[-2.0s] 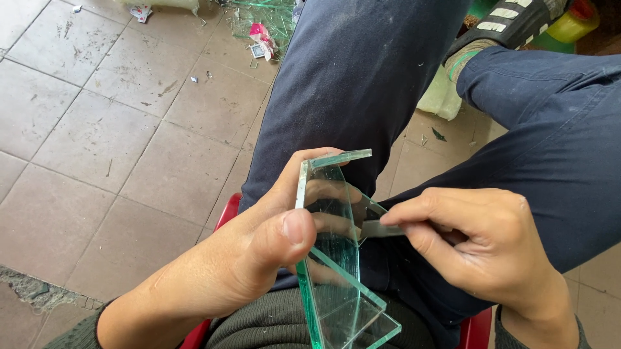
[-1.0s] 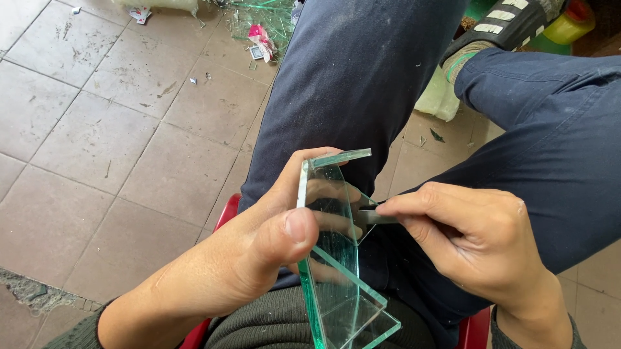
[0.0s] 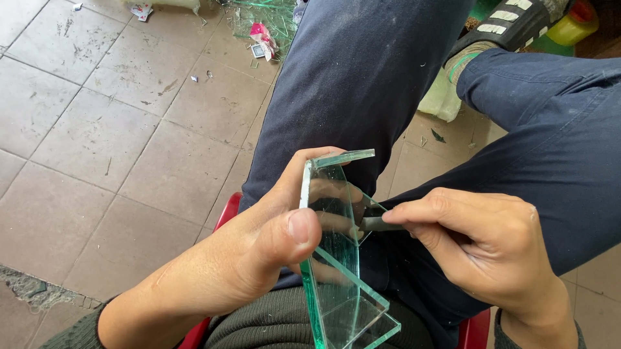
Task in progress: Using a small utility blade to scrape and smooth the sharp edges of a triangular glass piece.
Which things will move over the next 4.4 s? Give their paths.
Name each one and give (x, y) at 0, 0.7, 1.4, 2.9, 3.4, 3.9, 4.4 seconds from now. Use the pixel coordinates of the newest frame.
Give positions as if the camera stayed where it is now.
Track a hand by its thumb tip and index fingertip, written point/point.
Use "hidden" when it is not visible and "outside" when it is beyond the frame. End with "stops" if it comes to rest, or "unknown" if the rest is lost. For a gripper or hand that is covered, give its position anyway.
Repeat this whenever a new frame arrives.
clear glass assembly with triangular panels: (337, 258) (337, 252) (347, 233) (338, 241) (319, 244) (357, 236) (332, 242)
small metal utility blade: (381, 224) (395, 215) (378, 223) (393, 234) (393, 218) (393, 209) (392, 210)
left hand: (313, 210)/(359, 161) (293, 244)/(349, 158) (366, 255)/(345, 154) (340, 211)/(335, 157) (341, 189)/(319, 157) (369, 224)/(337, 155) (335, 180)/(328, 156)
right hand: (404, 215)/(389, 219) (421, 217)/(419, 201) (395, 232)/(396, 217) (410, 251)/(416, 229) (407, 240)/(412, 218) (407, 230)/(414, 213) (413, 237)/(414, 213)

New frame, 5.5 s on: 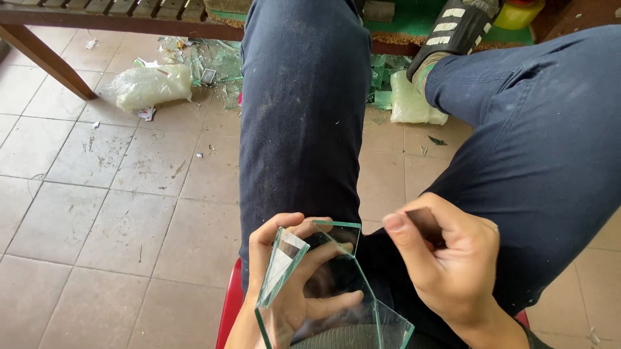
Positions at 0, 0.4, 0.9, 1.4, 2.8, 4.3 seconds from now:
clear glass assembly with triangular panels: (321, 299) (321, 296) (318, 301) (319, 308) (310, 325) (310, 326)
small metal utility blade: (419, 223) (417, 210) (404, 248) (423, 246) (399, 331) (395, 329)
left hand: (327, 290)/(301, 219) (343, 300)/(297, 221) (298, 336)/(307, 220) (289, 331)/(323, 231) (267, 296)/(359, 266) (269, 301)/(359, 268)
right hand: (385, 216)/(395, 236) (381, 208)/(384, 209) (380, 242)/(372, 239) (394, 266)/(399, 253) (411, 324)/(400, 323) (406, 322)/(399, 322)

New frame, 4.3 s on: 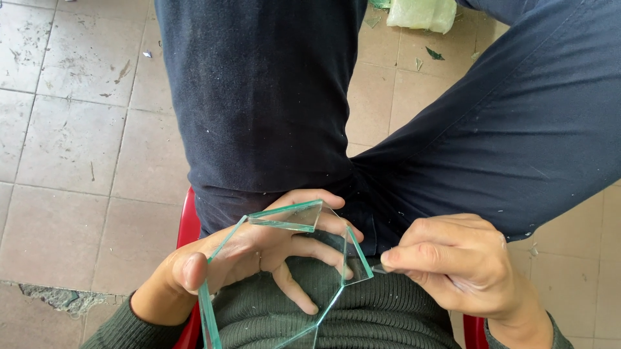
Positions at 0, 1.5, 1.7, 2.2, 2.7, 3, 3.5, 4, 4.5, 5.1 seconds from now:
clear glass assembly with triangular panels: (277, 284) (291, 275) stops
small metal utility blade: (380, 269) (383, 263) (384, 266) (382, 257) (383, 258) (383, 262) (383, 259) (382, 256) (397, 262) (406, 294)
left hand: (201, 268)/(345, 201) (218, 260)/(349, 201) (216, 263)/(349, 200) (230, 258)/(355, 199) (232, 256)/(357, 200) (232, 258)/(356, 199) (233, 257)/(356, 201) (236, 258)/(357, 202) (228, 259)/(355, 200) (234, 262)/(356, 201)
right hand: (394, 261)/(385, 261) (397, 255)/(388, 258) (397, 256)/(389, 257) (396, 255)/(388, 256) (395, 254)/(387, 256) (395, 254)/(387, 255) (396, 256)/(390, 259) (396, 255)/(389, 258) (399, 266)/(392, 256) (388, 302)/(379, 267)

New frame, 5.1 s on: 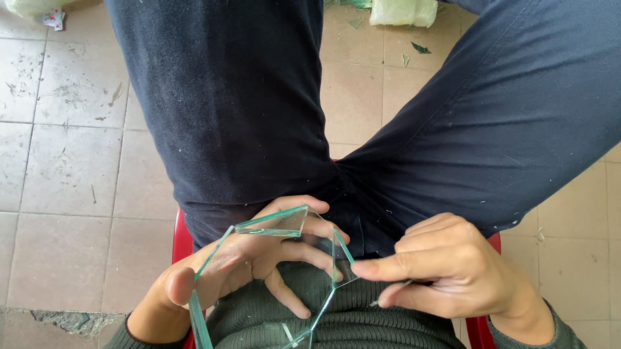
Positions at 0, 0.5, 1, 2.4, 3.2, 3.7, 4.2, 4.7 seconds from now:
small metal utility blade: (391, 293) (371, 259) (370, 259) (371, 255) (371, 257) (370, 255) (370, 256) (391, 243)
right hand: (375, 302)/(362, 268) (383, 258)/(388, 261) (379, 253)/(389, 263) (383, 252)/(390, 263) (381, 254)/(391, 264) (380, 252)/(391, 262) (381, 253)/(390, 262) (402, 249)/(404, 254)

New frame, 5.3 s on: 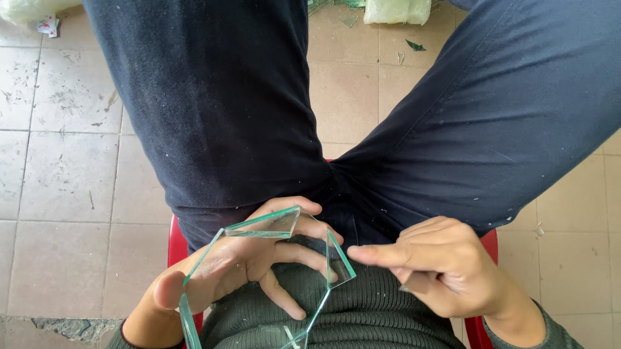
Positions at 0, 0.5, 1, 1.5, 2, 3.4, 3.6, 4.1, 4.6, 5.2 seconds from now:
clear glass assembly with triangular panels: (260, 288) (261, 287) (248, 296) (245, 302) (279, 270) (266, 330) (284, 324) (308, 306) (288, 307) (299, 286)
small metal utility blade: (410, 284) (410, 288) (416, 253) (410, 234) (360, 202) (382, 266) (356, 290) (345, 289) (402, 213) (359, 294)
left hand: (169, 282)/(325, 209) (173, 280)/(326, 208) (137, 298)/(319, 211) (115, 336)/(315, 211) (204, 202)/(337, 213) outside/(315, 232) outside/(325, 238) (305, 346)/(330, 230) outside/(315, 224) (321, 323)/(299, 250)
right hand: (391, 264)/(358, 264) (388, 262)/(354, 262) (382, 258)/(394, 263) (386, 255)/(379, 226) (374, 202)/(371, 206) (414, 255)/(398, 230) (386, 283)/(365, 259) (371, 296)/(353, 262) (427, 217)/(397, 175) (351, 303)/(350, 303)

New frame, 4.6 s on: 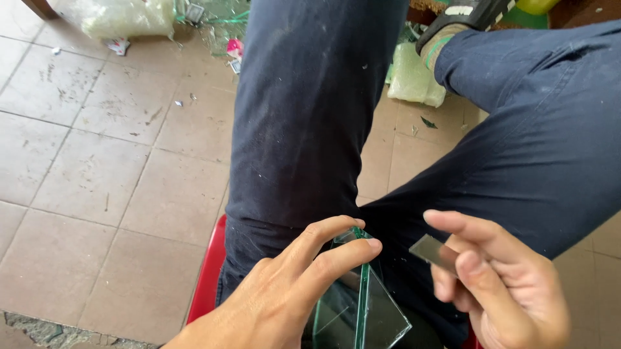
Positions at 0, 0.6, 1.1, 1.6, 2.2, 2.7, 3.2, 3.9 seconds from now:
clear glass assembly with triangular panels: (357, 301) (359, 289) (370, 291) (378, 294) (373, 295) (381, 291) stops
small metal utility blade: (433, 252) (390, 317) hidden hidden hidden (418, 279) (421, 282) (420, 274)
left hand: (357, 347)/(376, 243) (371, 326)/(367, 258) outside/(374, 254) outside/(381, 255) (386, 333)/(377, 259) (387, 334)/(376, 252) (393, 324)/(379, 247) outside/(377, 245)
right hand: (457, 257)/(429, 221) (385, 322)/(378, 326) (385, 332)/(379, 327) (382, 337)/(381, 335) (387, 332)/(374, 328) (435, 253)/(368, 285) (438, 257)/(367, 296) (419, 248)/(414, 300)

